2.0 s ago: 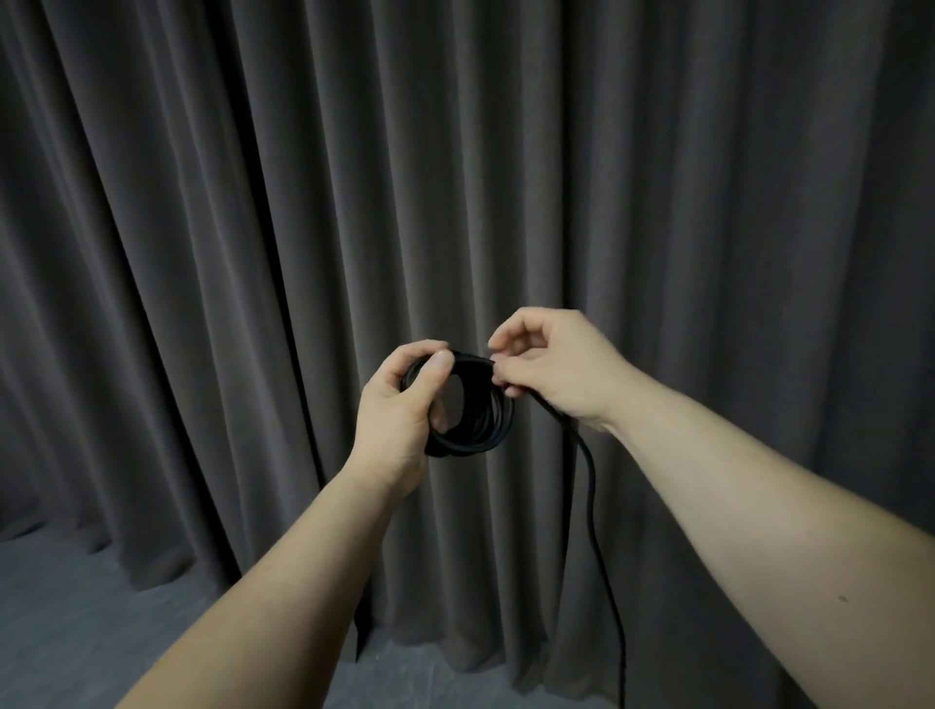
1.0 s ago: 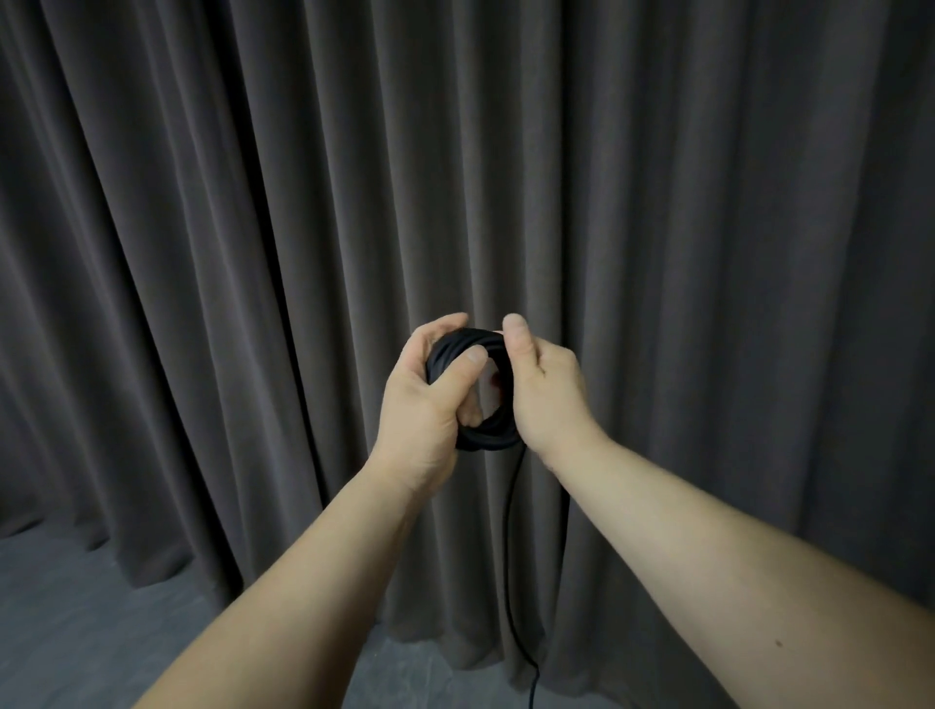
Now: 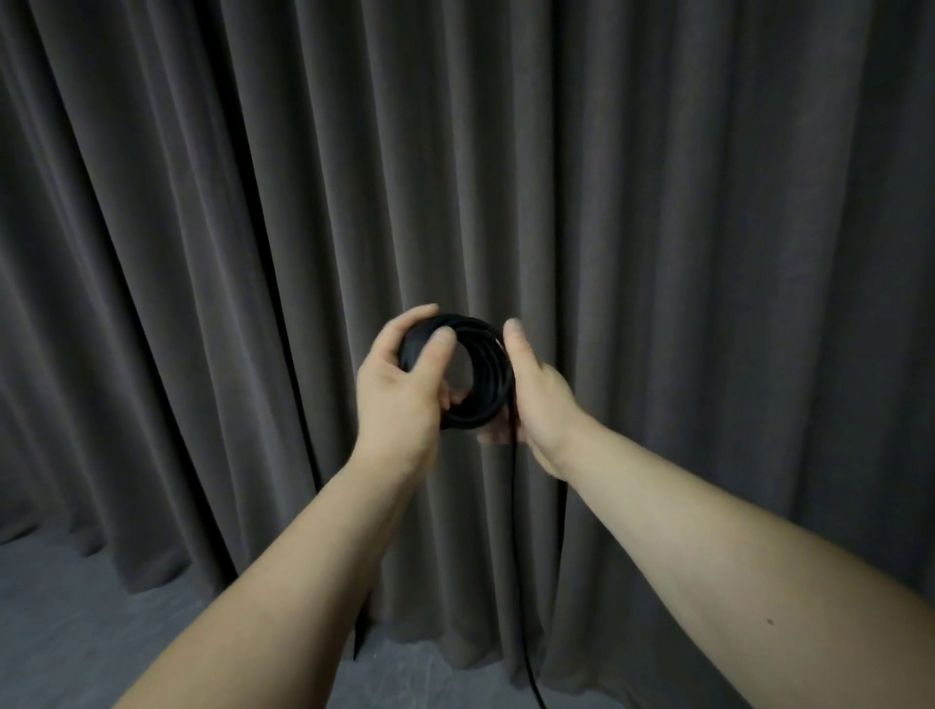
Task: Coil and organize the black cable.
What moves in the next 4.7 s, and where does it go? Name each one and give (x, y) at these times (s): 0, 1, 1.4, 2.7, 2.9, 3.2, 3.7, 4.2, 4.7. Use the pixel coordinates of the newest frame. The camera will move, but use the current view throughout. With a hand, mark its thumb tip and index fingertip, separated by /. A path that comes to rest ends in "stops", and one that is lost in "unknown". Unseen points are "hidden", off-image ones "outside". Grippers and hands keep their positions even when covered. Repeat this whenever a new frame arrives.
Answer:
black coiled cable: (459, 371) (466, 400) (458, 404) (451, 369) (422, 373) (367, 364) (454, 406) (456, 410) (466, 394)
left hand: (445, 330)/(439, 308) (416, 328)/(457, 342) (461, 380)/(453, 346) (444, 354)/(431, 315) (405, 352)/(391, 323) (354, 325)/(325, 314) (435, 351)/(442, 345) (453, 390)/(447, 356) (445, 384)/(449, 345)
right hand: (496, 320)/(462, 363) (440, 362)/(464, 361) (476, 368)/(473, 353) (437, 436)/(467, 307) (499, 419)/(486, 369) (502, 452)/(474, 434) (440, 376)/(465, 363) (486, 378)/(474, 360) (491, 344)/(466, 334)

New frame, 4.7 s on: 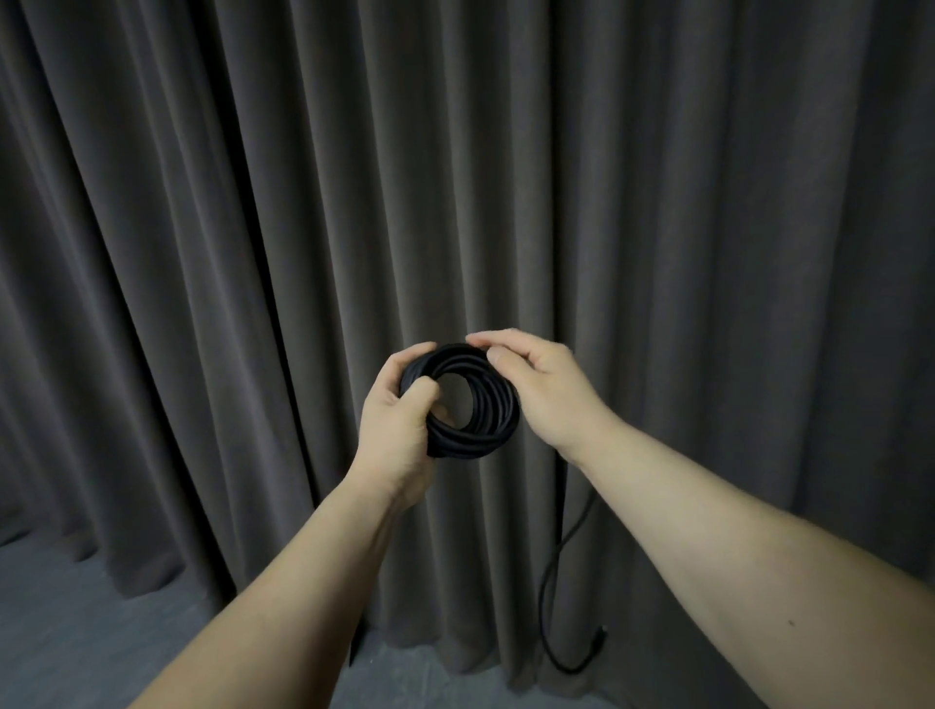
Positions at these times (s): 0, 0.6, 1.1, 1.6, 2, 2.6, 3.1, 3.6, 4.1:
black coiled cable: (463, 401) (475, 397) (478, 393) (446, 388) (439, 392) (380, 396) (447, 407) (447, 403) (439, 392)
left hand: (442, 390)/(445, 350) (469, 384)/(471, 357) (478, 411)/(481, 354) (430, 379)/(428, 350) (428, 349)/(420, 342) (363, 350)/(345, 352) (440, 364)/(432, 344) (442, 361)/(429, 349) (426, 373)/(411, 344)
right hand: (489, 349)/(463, 339) (504, 320)/(509, 377) (519, 314)/(494, 360) (490, 352)/(482, 349) (481, 360)/(471, 346) (473, 416)/(455, 417) (430, 392)/(481, 369) (441, 396)/(485, 366) (458, 379)/(472, 324)

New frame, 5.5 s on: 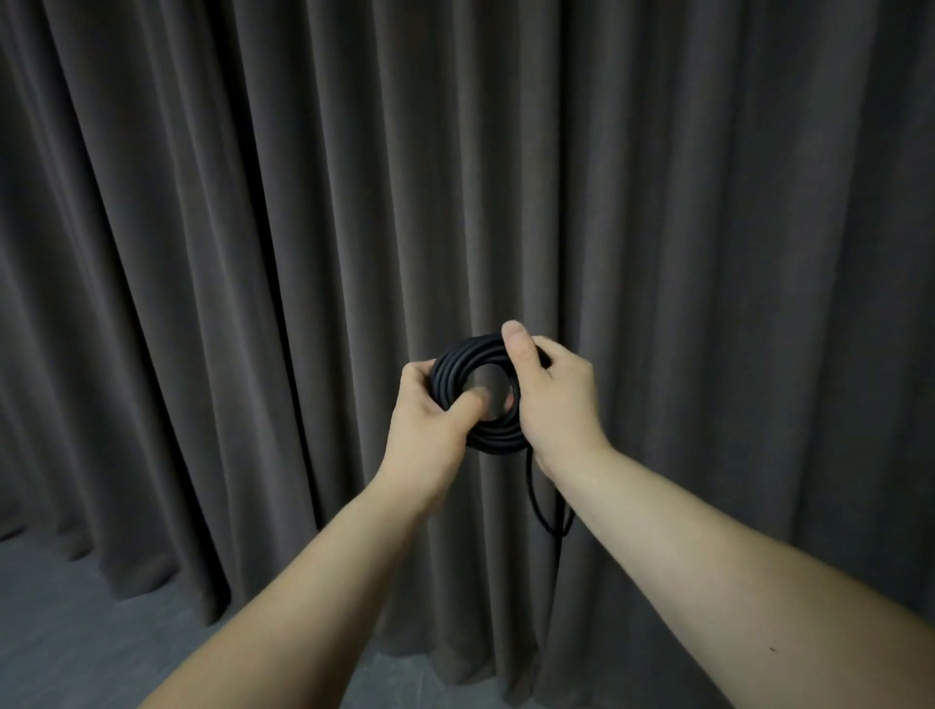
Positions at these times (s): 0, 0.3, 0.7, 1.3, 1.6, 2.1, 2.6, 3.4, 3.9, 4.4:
black coiled cable: (482, 395) (484, 402) (475, 389) (491, 387) (496, 392) (486, 389) (427, 369) (457, 400) (477, 404) (492, 418)
left hand: (485, 392)/(463, 370) (492, 384)/(487, 364) (473, 376)/(464, 379) (466, 331)/(486, 359) (480, 360)/(481, 316) (476, 360)/(485, 335) (402, 339)/(408, 320) (436, 366)/(446, 343) (458, 371)/(469, 345) (476, 384)/(485, 350)
right hand: (509, 319)/(498, 363) (471, 333)/(479, 347) (495, 315)/(485, 356) (502, 322)/(494, 344) (508, 323)/(500, 351) (505, 321)/(485, 343) (549, 366)/(545, 370) (570, 319)/(568, 320) (526, 336)/(523, 345) (533, 342)/(531, 350)

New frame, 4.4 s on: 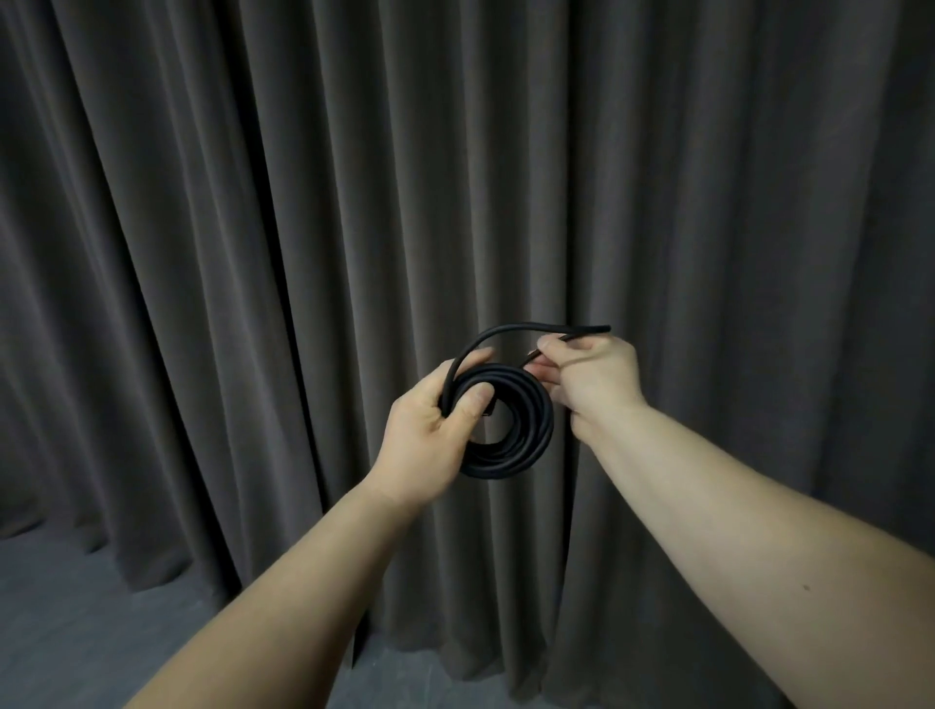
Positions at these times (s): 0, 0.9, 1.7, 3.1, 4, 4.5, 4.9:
black coiled cable: (498, 418) (478, 393) (395, 365) (368, 364) (422, 363) (436, 382) (451, 376)
left hand: (482, 383)/(491, 348) (460, 362)/(464, 328) (372, 335)/(357, 312) (347, 337)/(337, 312) (397, 338)/(390, 300) (418, 359)/(415, 324) (429, 343)/(427, 314)
right hand: (541, 340)/(538, 348) (471, 421)/(482, 362) (542, 448)/(527, 447) (508, 376)/(494, 384) (457, 337)/(459, 367) (455, 356)/(461, 385) (512, 334)/(519, 340)

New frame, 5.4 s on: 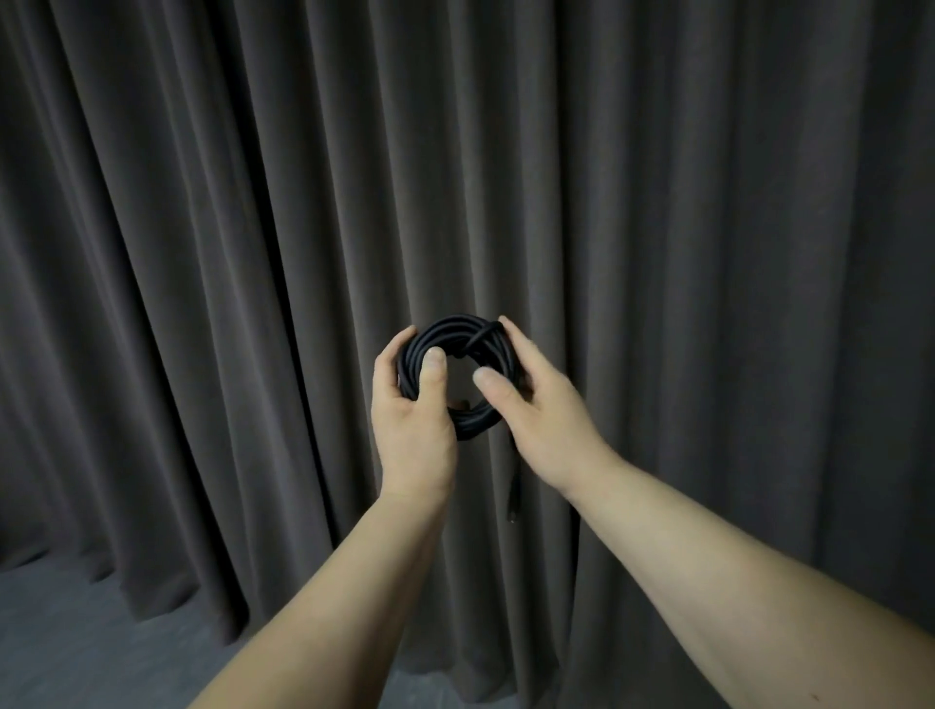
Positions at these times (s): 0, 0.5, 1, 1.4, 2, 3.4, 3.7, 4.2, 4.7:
black coiled cable: (460, 376) (484, 402) (457, 383) (480, 385) (485, 387) (457, 395) (453, 399) (441, 388) (467, 412)
left hand: (435, 350)/(419, 324) (488, 346)/(476, 334) (428, 325)/(450, 349) (449, 321)/(465, 360) (459, 333)/(472, 349) (443, 339)/(430, 355) (440, 350)/(421, 339) (424, 332)/(406, 337) (472, 367)/(445, 360)
right hand: (477, 367)/(488, 321) (493, 379)/(480, 322) (513, 364)/(509, 335) (543, 353)/(540, 346) (507, 325)/(478, 362) (455, 434)/(455, 393) (491, 357)/(473, 371) (536, 385)/(517, 384) (507, 337)/(475, 337)

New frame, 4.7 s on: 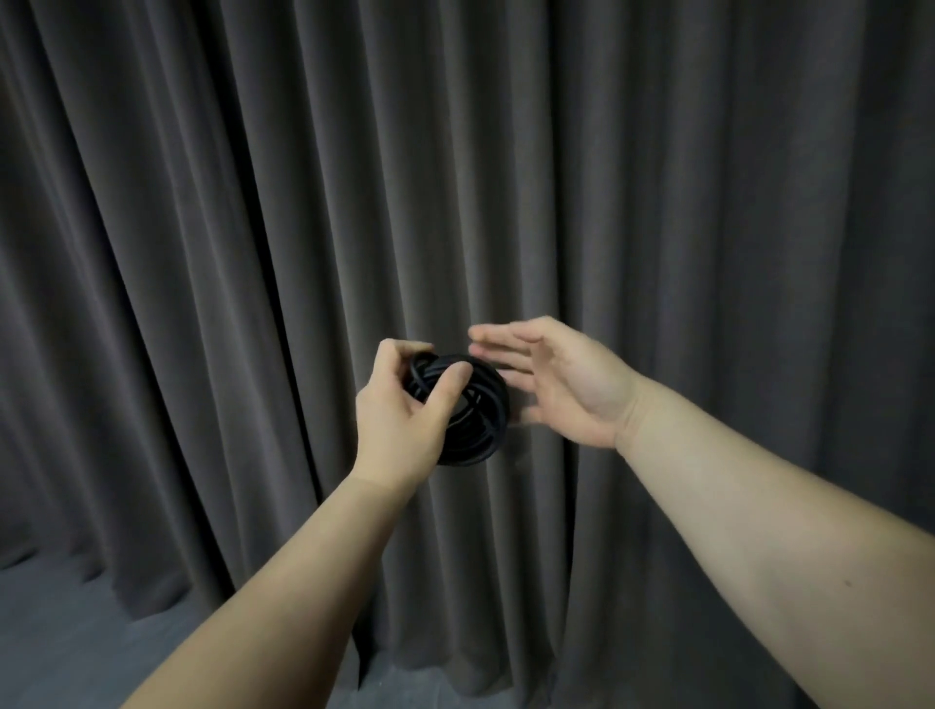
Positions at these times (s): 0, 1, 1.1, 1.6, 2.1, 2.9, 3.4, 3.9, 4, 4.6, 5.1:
black coiled cable: (460, 409) (467, 418) (467, 420) (468, 425) (479, 433) (450, 406) (451, 425) (419, 396) (427, 386) (449, 388) (478, 362)
left hand: (465, 363)/(437, 355) (464, 367)/(446, 348) (458, 370)/(453, 350) (439, 347)/(474, 350) (446, 354)/(483, 371) (432, 354)/(438, 340) (441, 377)/(441, 356) (381, 347)/(390, 343) (377, 335)/(403, 348) (395, 354)/(445, 369) (507, 420)/(465, 323)
right hand: (501, 331)/(468, 331) (480, 411)/(460, 364) (477, 415)/(454, 375) (478, 404)/(457, 385) (468, 396)/(444, 351) (459, 455)/(442, 414) (459, 365)/(461, 368) (502, 387)/(495, 379) (494, 385)/(484, 374) (493, 364)/(502, 360) (520, 325)/(525, 333)

